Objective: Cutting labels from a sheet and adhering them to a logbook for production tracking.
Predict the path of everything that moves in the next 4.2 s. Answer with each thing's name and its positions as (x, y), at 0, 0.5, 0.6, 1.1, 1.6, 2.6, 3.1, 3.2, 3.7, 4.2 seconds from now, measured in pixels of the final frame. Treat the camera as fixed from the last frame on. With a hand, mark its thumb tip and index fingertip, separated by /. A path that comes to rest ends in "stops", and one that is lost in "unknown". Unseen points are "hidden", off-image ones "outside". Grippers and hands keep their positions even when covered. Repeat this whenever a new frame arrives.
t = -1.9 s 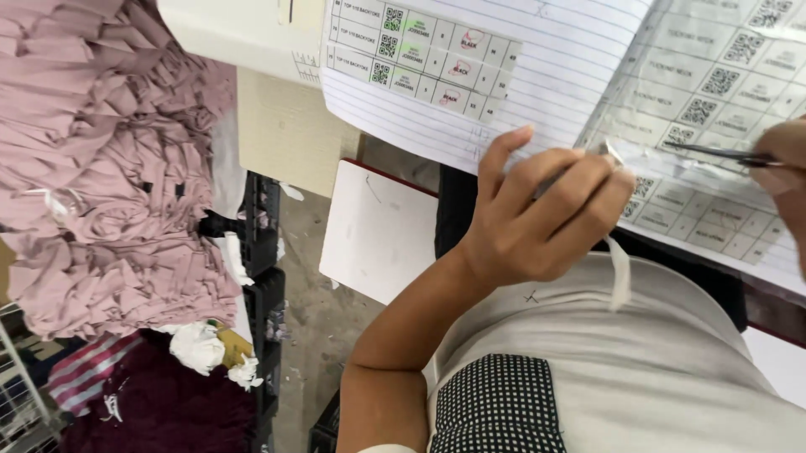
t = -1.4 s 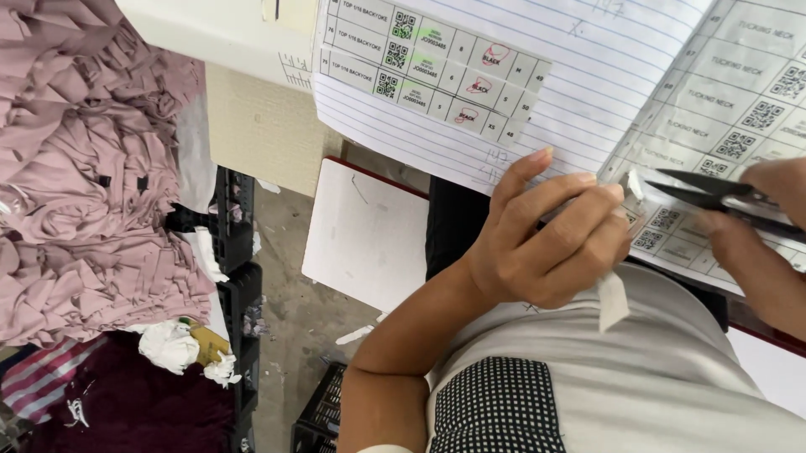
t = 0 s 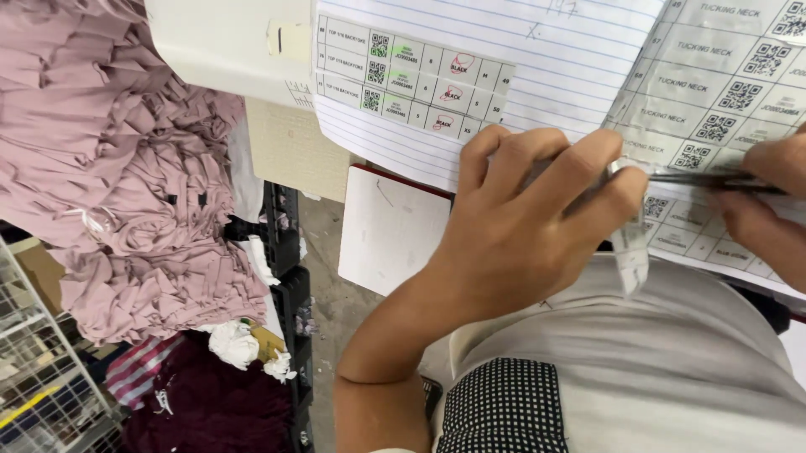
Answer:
black thread snips: (709, 184) (703, 183) (700, 181) (704, 175) (708, 170) (739, 175) (803, 208) outside outside outside
white QR-code label strip: (632, 245) (587, 270) (586, 270) (596, 269) (606, 266) (625, 269) (731, 166) stops
left hand: (597, 176)/(631, 182) (614, 177)/(638, 188) (613, 178)/(641, 188) (610, 179)/(620, 181) (595, 186)/(606, 181) (595, 196)/(609, 196) (609, 269)/(615, 267) (582, 261)/(592, 257) (598, 237)/(615, 234) (609, 183)/(575, 160)

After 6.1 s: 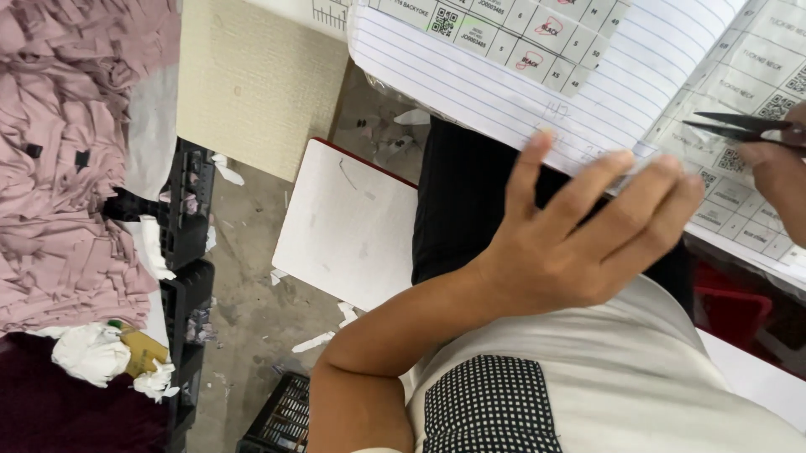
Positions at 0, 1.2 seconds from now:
black thread snips: (762, 130) (747, 172)
left hand: (689, 185)/(692, 179) (672, 160)/(668, 145)
right hand: (742, 139)/(758, 136) (729, 187)/(753, 167)

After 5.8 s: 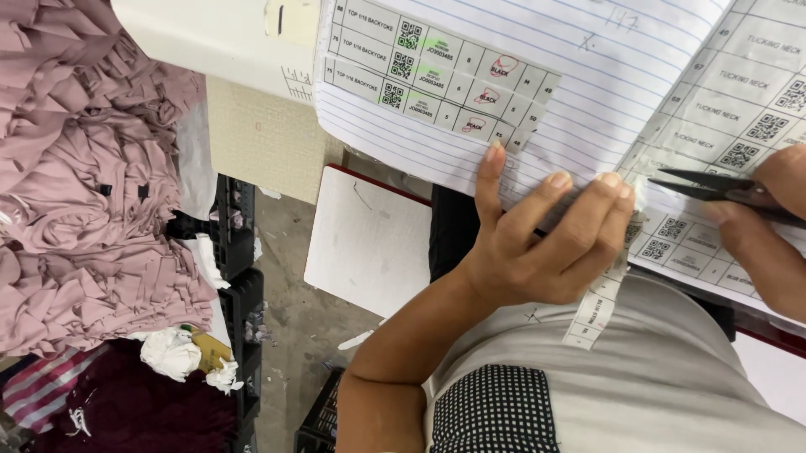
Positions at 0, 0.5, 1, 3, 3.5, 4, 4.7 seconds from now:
black thread snips: (730, 189) (726, 185) (722, 180) hidden hidden (701, 167) (702, 158)

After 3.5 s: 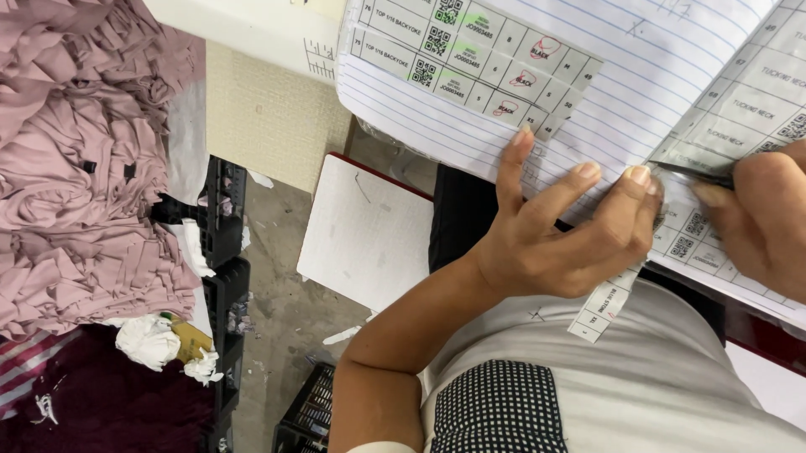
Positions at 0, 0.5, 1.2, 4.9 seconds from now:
white QR-code label strip: (617, 284) (617, 275) (619, 266) (663, 262)
left hand: (648, 186)/(634, 205) (648, 185)/(632, 202) (644, 185)/(630, 203) (673, 176)/(639, 191)

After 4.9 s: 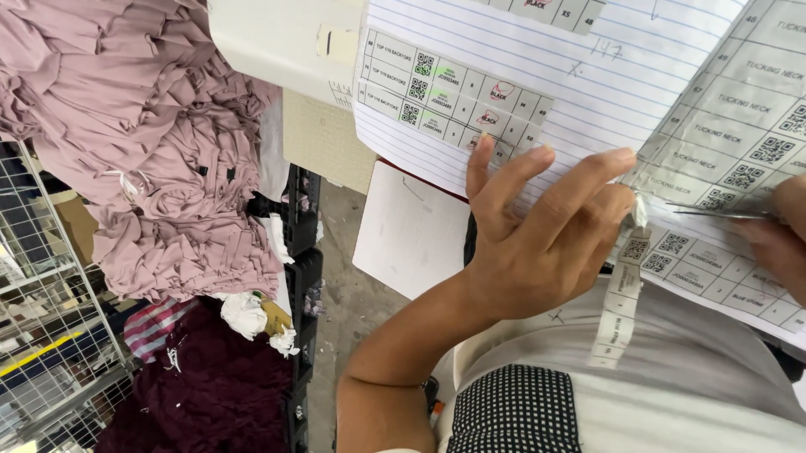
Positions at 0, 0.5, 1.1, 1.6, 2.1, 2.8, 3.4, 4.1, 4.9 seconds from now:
black thread snips: hidden hidden outside (760, 199) outside outside outside outside outside
white QR-code label strip: (626, 279) (644, 282) (626, 288) (685, 276) (791, 288) outside outside (797, 298) (805, 297)
left hand: (633, 199)/(609, 211) (618, 208)/(605, 208) (611, 191)/(607, 208) (572, 207)/(588, 198) (537, 202)/(569, 176) (542, 216)/(568, 165) (541, 217)/(569, 170) (551, 210)/(570, 172) (555, 208)/(570, 171)

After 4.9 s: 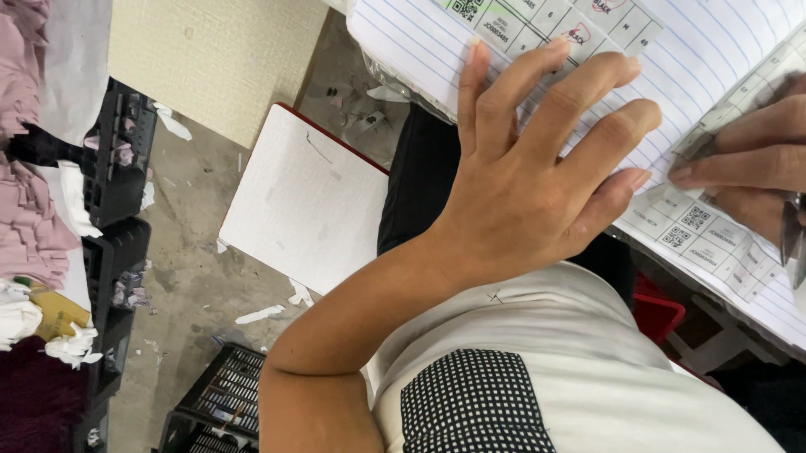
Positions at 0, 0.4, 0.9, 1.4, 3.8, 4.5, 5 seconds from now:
black thread snips: (793, 229) (799, 237) (803, 236) hidden hidden (740, 309) hidden
white QR-code label strip: (751, 264) (751, 265) (750, 264) (751, 236) (651, 452) (703, 259) hidden
left hand: (647, 156)/(642, 119) (644, 159)/(642, 119) (644, 157)/(638, 123) (648, 161)/(643, 121) (636, 428)/(657, 440) (654, 221)/(643, 187) (678, 216)/(740, 202)
right hand: (702, 194)/(674, 183) (714, 190)/(686, 186) (715, 176)/(682, 173) (736, 168)/(688, 161) (621, 394)/(670, 310) (704, 291)/(709, 293) unknown

